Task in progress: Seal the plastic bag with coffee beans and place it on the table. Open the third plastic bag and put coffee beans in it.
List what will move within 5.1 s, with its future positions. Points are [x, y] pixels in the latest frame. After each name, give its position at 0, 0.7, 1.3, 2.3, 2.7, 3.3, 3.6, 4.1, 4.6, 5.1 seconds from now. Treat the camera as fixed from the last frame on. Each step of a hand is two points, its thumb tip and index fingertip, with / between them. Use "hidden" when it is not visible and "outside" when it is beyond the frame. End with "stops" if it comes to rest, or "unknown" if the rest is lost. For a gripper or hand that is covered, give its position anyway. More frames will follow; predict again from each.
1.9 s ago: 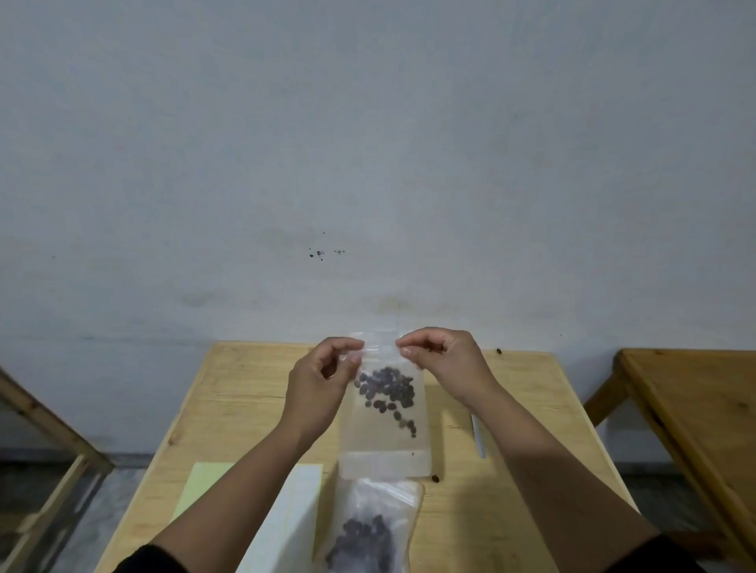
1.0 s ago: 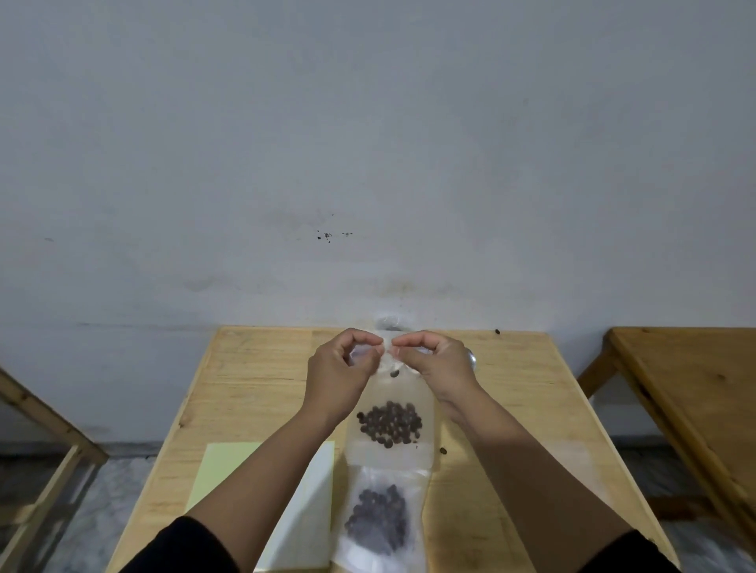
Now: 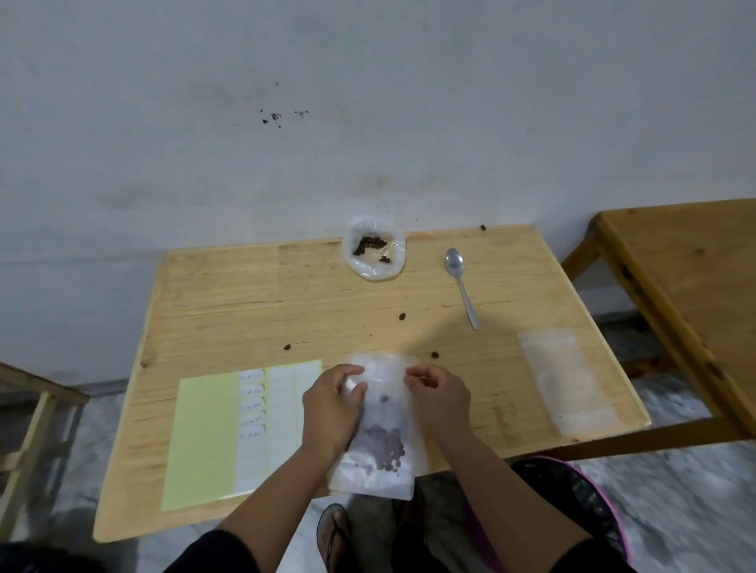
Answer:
translucent zip bag with coffee beans: [378, 428] [380, 422] [374, 402] stops
translucent zip bag: [567, 383] [567, 383] [567, 383] [544, 329] [455, 248] [388, 237] [392, 217] [404, 212] [407, 215] [401, 218]
left hand: [363, 382]/[365, 369] [357, 359]/[357, 338] [509, 352]/[507, 332] [504, 294]/[515, 294] [444, 233]/[408, 206] [392, 232]/[390, 229] [399, 222]/[392, 218] [406, 220]/[404, 212] [398, 223]/[394, 207] [395, 228]/[399, 222]
right hand: [409, 375]/[406, 370] [409, 349]/[412, 330] [538, 364]/[552, 345] [543, 295]/[545, 275] [467, 247]/[461, 247] [401, 254]/[393, 238] [401, 246]/[397, 227] [411, 240]/[405, 236] [415, 228]/[418, 234] [416, 238]/[405, 231]

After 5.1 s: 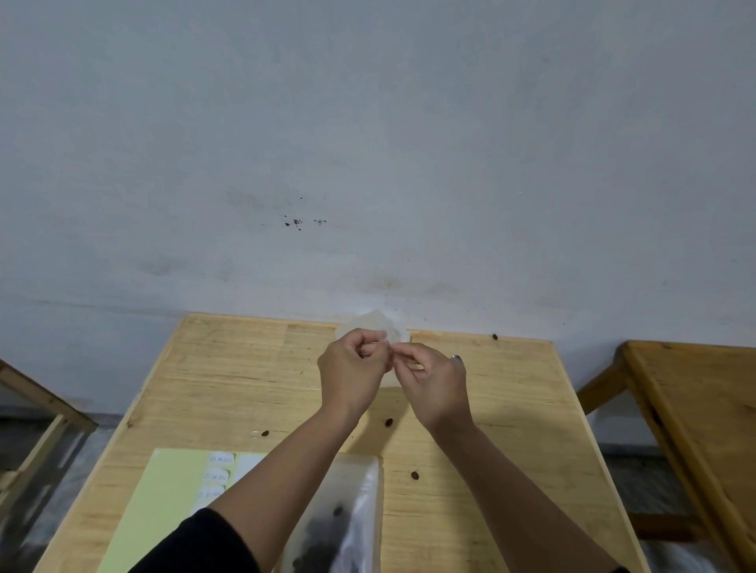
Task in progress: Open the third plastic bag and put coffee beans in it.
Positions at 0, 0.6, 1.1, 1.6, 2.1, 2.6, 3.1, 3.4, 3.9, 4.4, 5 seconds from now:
translucent zip bag: [377, 343] [392, 359] [373, 357] [375, 373] [344, 369] [353, 363] [357, 367] [369, 367] [375, 362] [370, 358] [365, 357]
metal spoon: [460, 380] [460, 380] [460, 380] [460, 380] [460, 380] [458, 392] [422, 356] [406, 359] [398, 353] [400, 341] [398, 347]
left hand: [380, 343]/[386, 337] [385, 348]/[391, 347] [401, 369]/[388, 326] [387, 404]/[375, 322] [365, 389]/[327, 320] [374, 378]/[323, 328] [374, 384]/[328, 330] [382, 380]/[344, 330] [390, 377]/[367, 323] [381, 369]/[360, 327] [376, 367]/[353, 325]
right hand: [399, 356]/[390, 347] [409, 359]/[402, 360] [404, 356]/[396, 344] [396, 367]/[375, 361] [448, 391]/[441, 382] [462, 414]/[460, 415] [430, 371]/[425, 363] [418, 373]/[407, 367] [409, 356]/[400, 357] [412, 337]/[407, 342] [419, 345]/[408, 345]

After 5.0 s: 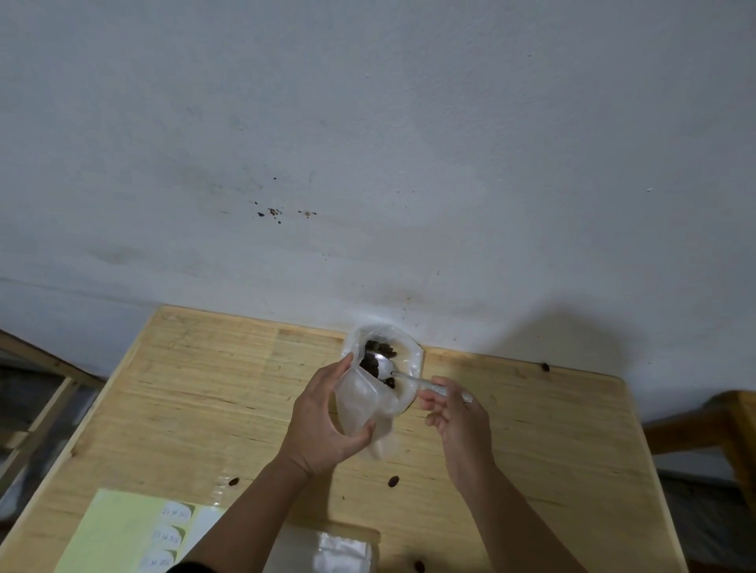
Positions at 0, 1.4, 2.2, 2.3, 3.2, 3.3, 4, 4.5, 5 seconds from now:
translucent zip bag: [364, 408] [359, 400] [357, 400] [357, 399] [356, 400] [351, 400] [363, 406] stops
metal spoon: [415, 379] [419, 368] [431, 367] [424, 368] [411, 373] [409, 367] [435, 364] [434, 374] [426, 372]
left hand: [379, 420]/[355, 351] [385, 414]/[346, 349] [382, 416]/[340, 350] [385, 416]/[340, 349] [380, 418]/[346, 349] [374, 418]/[340, 350] [386, 424]/[346, 358] [395, 430]/[355, 359] [386, 429]/[351, 359]
right hand: [443, 384]/[428, 382] [458, 369]/[438, 368] [478, 368]/[453, 366] [477, 363]/[448, 364] [447, 375]/[431, 376] [447, 376]/[430, 374] [486, 354]/[456, 359] [485, 365]/[453, 371] [472, 372]/[449, 374]

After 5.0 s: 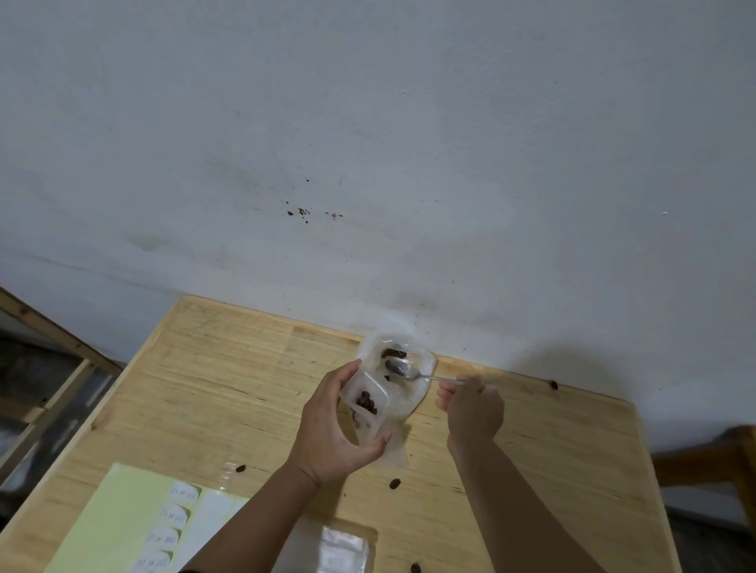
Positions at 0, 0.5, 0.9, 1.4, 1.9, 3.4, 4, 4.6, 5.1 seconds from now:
translucent zip bag: [371, 409] [374, 405] [371, 405] [367, 404] [371, 406] [375, 402] [384, 405] [381, 407] [388, 419]
metal spoon: [435, 377] [436, 377] [426, 374] [431, 370] [445, 374] [437, 390] [458, 373] [459, 375] [492, 420]
left hand: [392, 428]/[363, 357] [392, 422]/[365, 353] [390, 424]/[361, 354] [386, 421]/[355, 355] [393, 421]/[357, 355] [394, 421]/[365, 354] [406, 423]/[370, 358] [408, 427]/[365, 357] [412, 435]/[364, 364]
right hand: [479, 382]/[456, 382] [479, 376]/[457, 376] [462, 380]/[443, 377] [460, 384]/[444, 376] [489, 378]/[465, 374] [473, 396]/[454, 396] [509, 373]/[479, 373] [503, 387]/[484, 378] [504, 449]/[500, 442]

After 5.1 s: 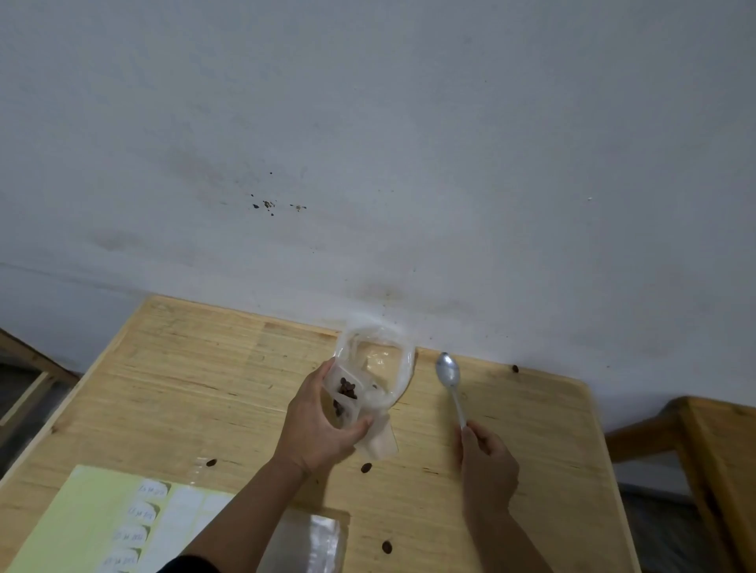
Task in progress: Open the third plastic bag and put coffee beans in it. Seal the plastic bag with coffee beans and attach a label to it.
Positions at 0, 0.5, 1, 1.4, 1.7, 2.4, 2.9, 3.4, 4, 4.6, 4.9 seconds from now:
translucent zip bag: [357, 404] [360, 403] [346, 396] [244, 457] [161, 491] outside outside outside outside outside outside
metal spoon: [457, 402] [450, 396] [443, 405] [438, 413] stops
small white label: [121, 559] [121, 559] [121, 559] [121, 559] [121, 559] [121, 559] [121, 559] [121, 559] [121, 559] [117, 564] [76, 510]
small white label: hidden outside outside outside outside outside outside outside outside outside [43, 541]
left hand: [379, 416]/[334, 354] [384, 422]/[338, 352] [380, 450]/[337, 326] [238, 357]/[239, 356] [138, 356]/[141, 358] [60, 445]/[30, 465] outside outside outside outside outside
right hand: [468, 429]/[465, 422] [453, 409]/[447, 408] [370, 366]/[362, 361] [280, 368]/[274, 370] [237, 423]/[223, 389] [138, 463]/[93, 478] outside outside outside outside [64, 545]/[47, 551]

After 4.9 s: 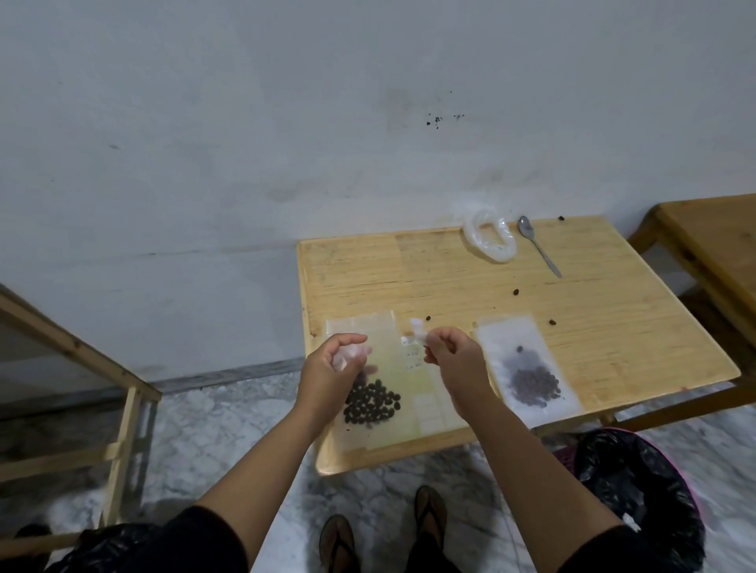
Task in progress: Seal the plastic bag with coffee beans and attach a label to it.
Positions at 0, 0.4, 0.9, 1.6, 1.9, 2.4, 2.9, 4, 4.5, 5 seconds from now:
translucent zip bag: [369, 383] [371, 374] [376, 370] [370, 364] [364, 372] [366, 381] [369, 383] [380, 279] stops
small white label: [417, 326] [385, 329] [379, 341] [370, 343] [365, 350] [368, 354] [368, 355] [376, 261] stops
small white label: [421, 338] [394, 338] [389, 352] [408, 376] [412, 386] stops
left hand: [371, 348]/[369, 338] [365, 342]/[372, 328] [367, 330]/[376, 327] [364, 341]/[369, 329] [355, 347]/[359, 333] [364, 354]/[364, 337] [361, 346]/[364, 334] [366, 275]/[361, 264] [370, 274]/[357, 264] [383, 276]/[373, 265]
right hand: [430, 338]/[424, 343] [405, 334]/[403, 340] [398, 347]/[397, 351] [414, 371]/[413, 376] [420, 379]/[422, 382] [409, 349]/[415, 349] [383, 351]/[373, 344] [395, 271]/[392, 265] [393, 279]/[394, 288] [407, 293]/[414, 281]

